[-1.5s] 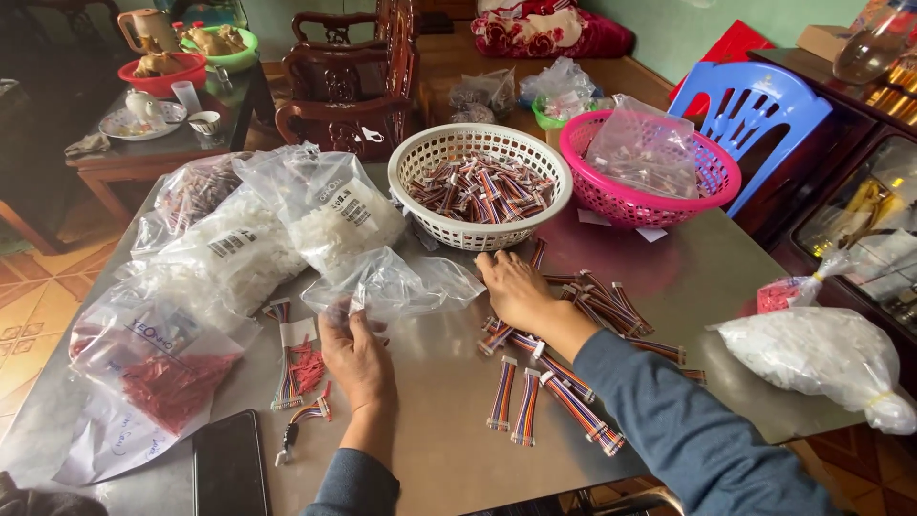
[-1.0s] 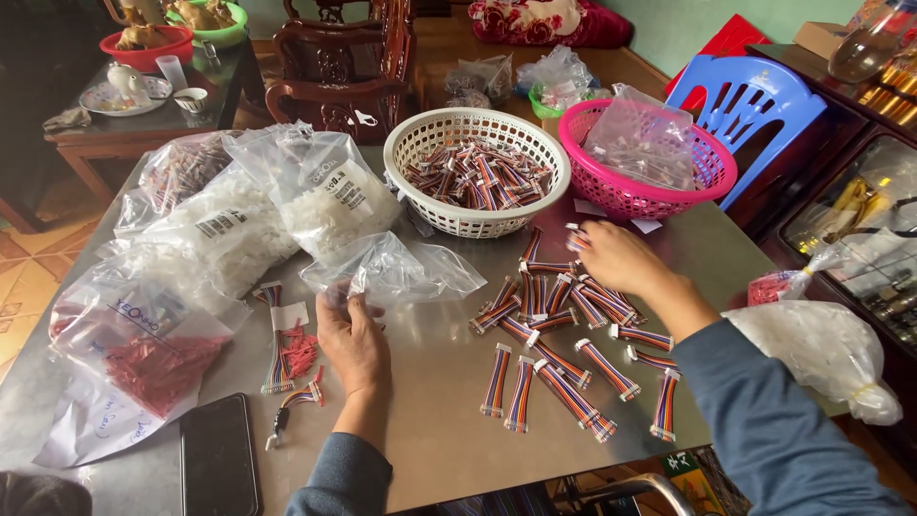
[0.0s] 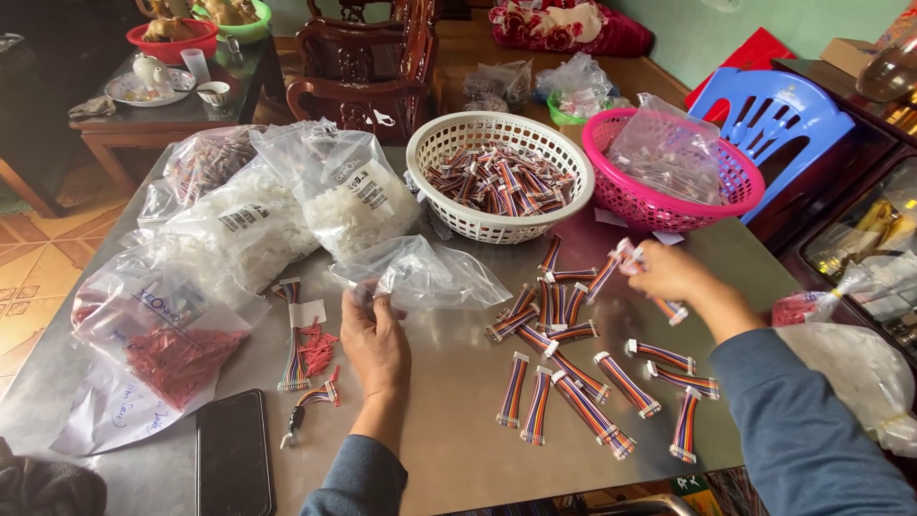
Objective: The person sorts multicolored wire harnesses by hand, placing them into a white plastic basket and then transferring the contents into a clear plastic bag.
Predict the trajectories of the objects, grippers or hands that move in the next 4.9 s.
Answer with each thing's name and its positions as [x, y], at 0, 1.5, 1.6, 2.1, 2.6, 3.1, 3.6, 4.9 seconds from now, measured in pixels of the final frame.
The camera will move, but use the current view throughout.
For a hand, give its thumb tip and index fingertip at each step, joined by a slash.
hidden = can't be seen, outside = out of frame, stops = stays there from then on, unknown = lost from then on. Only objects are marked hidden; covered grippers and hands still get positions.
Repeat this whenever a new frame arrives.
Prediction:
small bunch of multicolored wire harnesses: [562, 268] [560, 265] [568, 261] [614, 247] hidden hidden hidden hidden
large bunch of multicolored wire harnesses: [590, 404] [590, 404] [590, 404] [590, 404] [590, 404] [590, 404] [653, 406] [618, 332]
right hand: [635, 284]/[638, 271] [589, 279]/[554, 247] [583, 278]/[568, 254] [628, 256]/[629, 251] [705, 377]/[654, 295] [670, 390]/[670, 367] [648, 383]/[673, 356] [618, 355]/[624, 337]

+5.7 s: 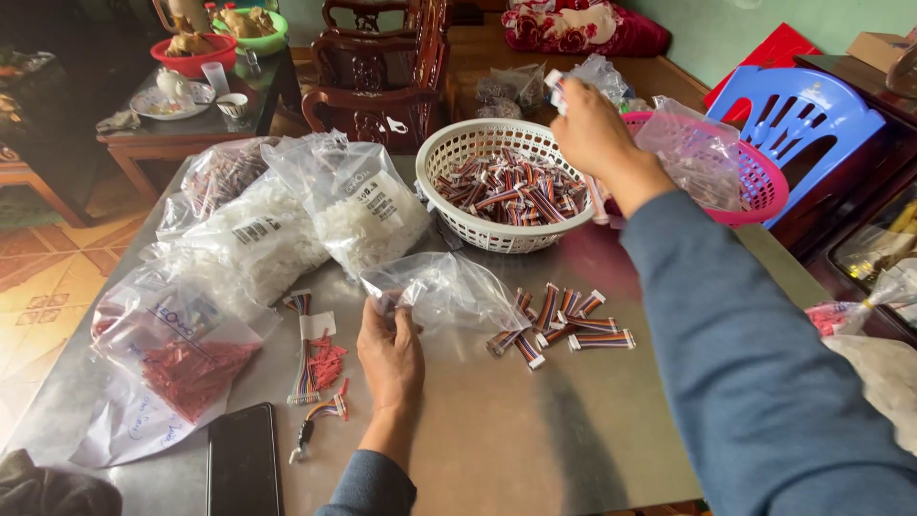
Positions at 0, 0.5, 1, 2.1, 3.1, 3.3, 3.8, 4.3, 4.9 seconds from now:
empty clear plastic bag: [443, 291] [438, 285] [437, 290] [425, 282] [432, 286] [433, 286] [472, 295] [514, 301] [527, 342]
bunch of multicolored wire harnesses: [576, 317] [579, 321] [579, 332] [552, 174] hidden hidden hidden hidden hidden
small bunch of multicolored wire harnesses: [516, 334] [516, 334] [516, 334] [516, 334] [551, 334] [565, 221] hidden hidden hidden
single multicolored wire harness: [714, 427] [714, 427] [714, 427] [714, 427] [714, 427] [714, 427] [714, 427] [706, 326] hidden
left hand: [400, 311]/[410, 306] [391, 308]/[396, 300] [397, 306]/[402, 303] [375, 311]/[384, 304] [380, 301]/[391, 299] [387, 303]/[396, 302] [428, 315]/[433, 310] [495, 352]/[472, 335] [473, 347]/[467, 357]
right hand: [565, 119]/[560, 115] [597, 344]/[535, 291] [596, 354]/[589, 326] [553, 178]/[575, 140] [571, 344]/[562, 325] [581, 238]/[585, 227] [680, 398]/[713, 370] [649, 297]/[644, 295] [553, 400]/[558, 341]

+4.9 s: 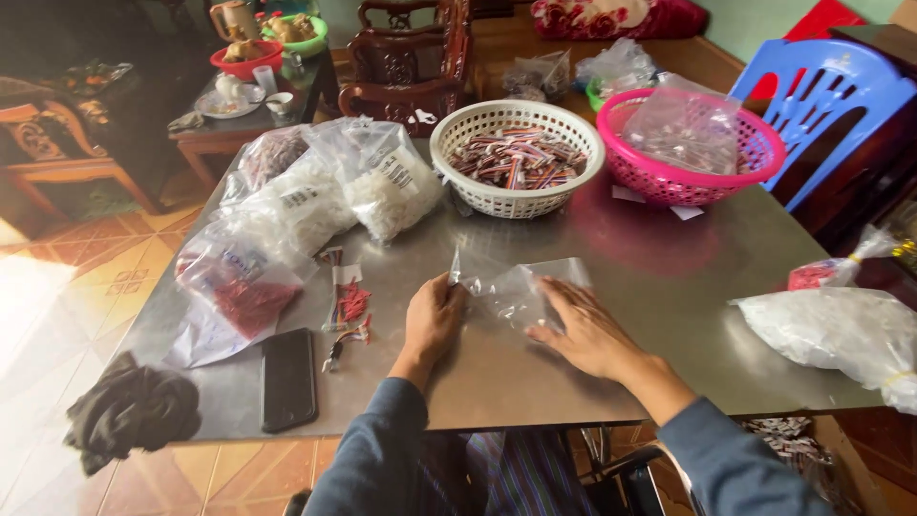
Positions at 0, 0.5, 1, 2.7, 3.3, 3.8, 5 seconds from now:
empty clear plastic bag: [516, 291] [515, 297] [503, 83] [521, 148] stops
clear zip bag of wire harnesses: [272, 155] [272, 155] [272, 155] [273, 126] [387, 135] [461, 318] [459, 325]
left hand: [465, 289]/[462, 300] [453, 282]/[462, 284] [463, 277]/[461, 281] [231, 105]/[239, 103] [327, 133]/[326, 124] [433, 329]/[419, 322] [492, 393]/[489, 406]
right hand: [526, 328]/[538, 285] [529, 360]/[512, 292] [546, 109]/[528, 77] [412, 269]/[415, 236] [446, 246]/[446, 239] [531, 275]/[535, 259] [495, 396]/[488, 355]

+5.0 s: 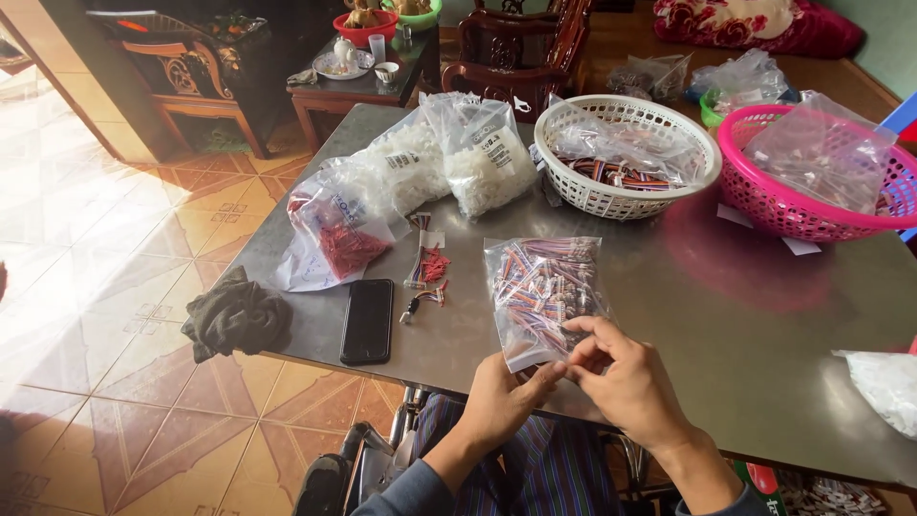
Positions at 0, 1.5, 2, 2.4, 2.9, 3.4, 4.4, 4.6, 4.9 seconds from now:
clear zip bag of wire harnesses: [545, 294] [538, 297] [537, 294] [548, 296] [556, 292] [570, 280] [569, 269] stops
left hand: [563, 363]/[556, 376] [545, 361]/[551, 380] [540, 353]/[548, 371] [551, 370]/[538, 387] [522, 276]/[517, 279] [537, 204]/[528, 217] [461, 315]/[454, 246] [406, 326]/[354, 259] [409, 312]/[392, 284]
right hand: [561, 369]/[563, 329] [566, 360]/[566, 334] [561, 363]/[550, 322] [623, 285]/[625, 268] [616, 320]/[602, 302] [642, 285]/[629, 272] [639, 298]/[630, 288] stops

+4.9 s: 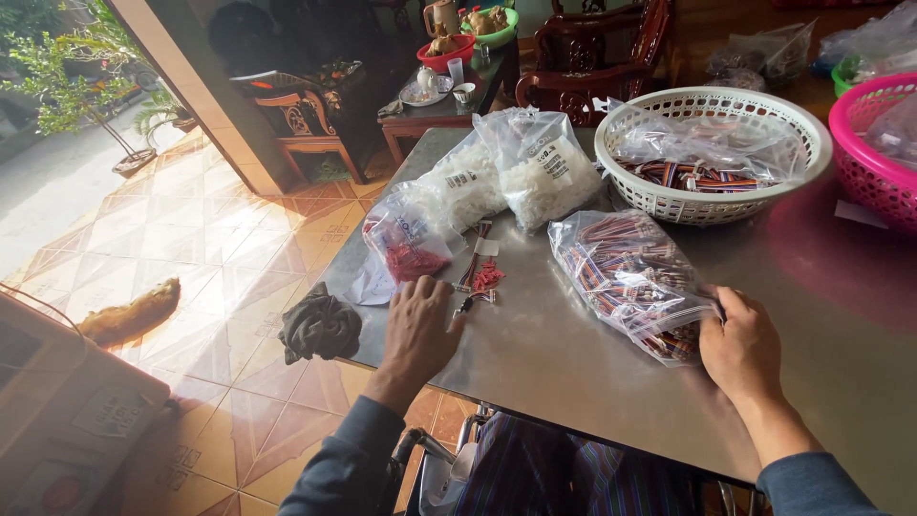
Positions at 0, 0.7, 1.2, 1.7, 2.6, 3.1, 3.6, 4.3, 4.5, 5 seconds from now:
clear zip bag of wire harnesses: [630, 281] [631, 280] [636, 281] [635, 281] [634, 283] [632, 281] [634, 282] [699, 305] stops
labeled clear bag of white connectors: [546, 173] [546, 173] [546, 173] [546, 173] [546, 173] [546, 173] [557, 162] [555, 207] [553, 217] [571, 209]
long wire harness with white label: [476, 255] [481, 241] [478, 237] [350, 247] [360, 272] [366, 285] stops
left hand: [462, 322]/[447, 296] [464, 260]/[464, 263] [471, 261]/[466, 256] [364, 257]/[366, 276] [393, 255]/[385, 264] [495, 192]/[482, 157] [525, 131]/[531, 134] [604, 277]/[562, 242] [541, 276]/[520, 270] [519, 231]/[542, 221]
right hand: [714, 314]/[706, 301] [715, 312]/[703, 295] [715, 312]/[702, 295] [716, 314]/[704, 297] [715, 317]/[707, 297] [712, 313]/[705, 295] [744, 279]/[716, 300] [829, 297]/[789, 302] stops

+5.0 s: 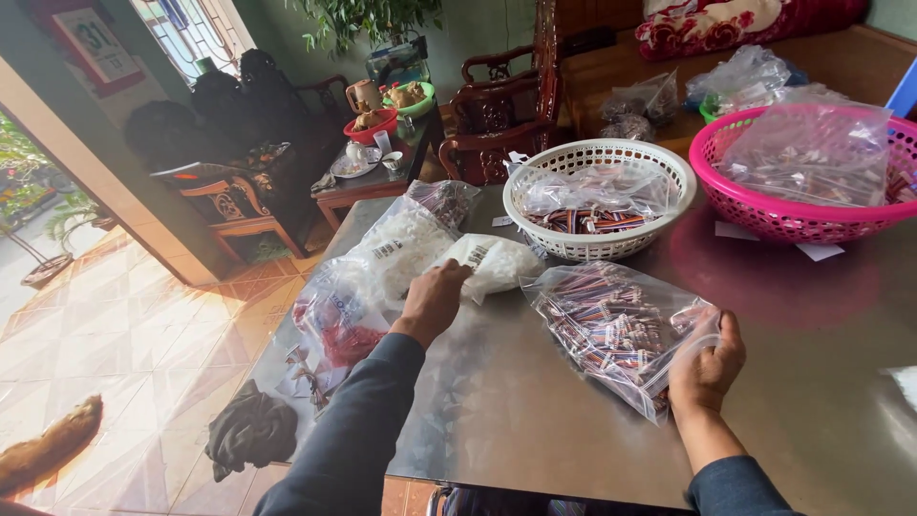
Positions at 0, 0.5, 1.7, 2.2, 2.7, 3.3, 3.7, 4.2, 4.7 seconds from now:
clear zip bag of wire harnesses: [616, 330] [624, 313] [633, 293] [618, 314] [538, 323] [472, 329] [369, 347] stops
labeled clear bag of white connectors: [487, 264] [472, 291] [472, 291] [478, 329] [462, 316] [462, 316] [462, 316] [434, 318] [424, 323]
left hand: [444, 291]/[464, 279] [551, 233]/[525, 218] [554, 256]/[538, 232] [515, 295]/[468, 271] [554, 441]/[527, 365] [531, 408]/[501, 355] [520, 410]/[498, 363] [515, 406]/[507, 393] [442, 374]/[437, 353]
right hand: [711, 311]/[686, 320] [702, 307]/[678, 318] [695, 303]/[677, 320] [679, 299]/[674, 291] [596, 331]/[610, 293] [589, 318]/[590, 304] [553, 290]/[548, 247] [432, 316]/[441, 287] [459, 284]/[462, 291]

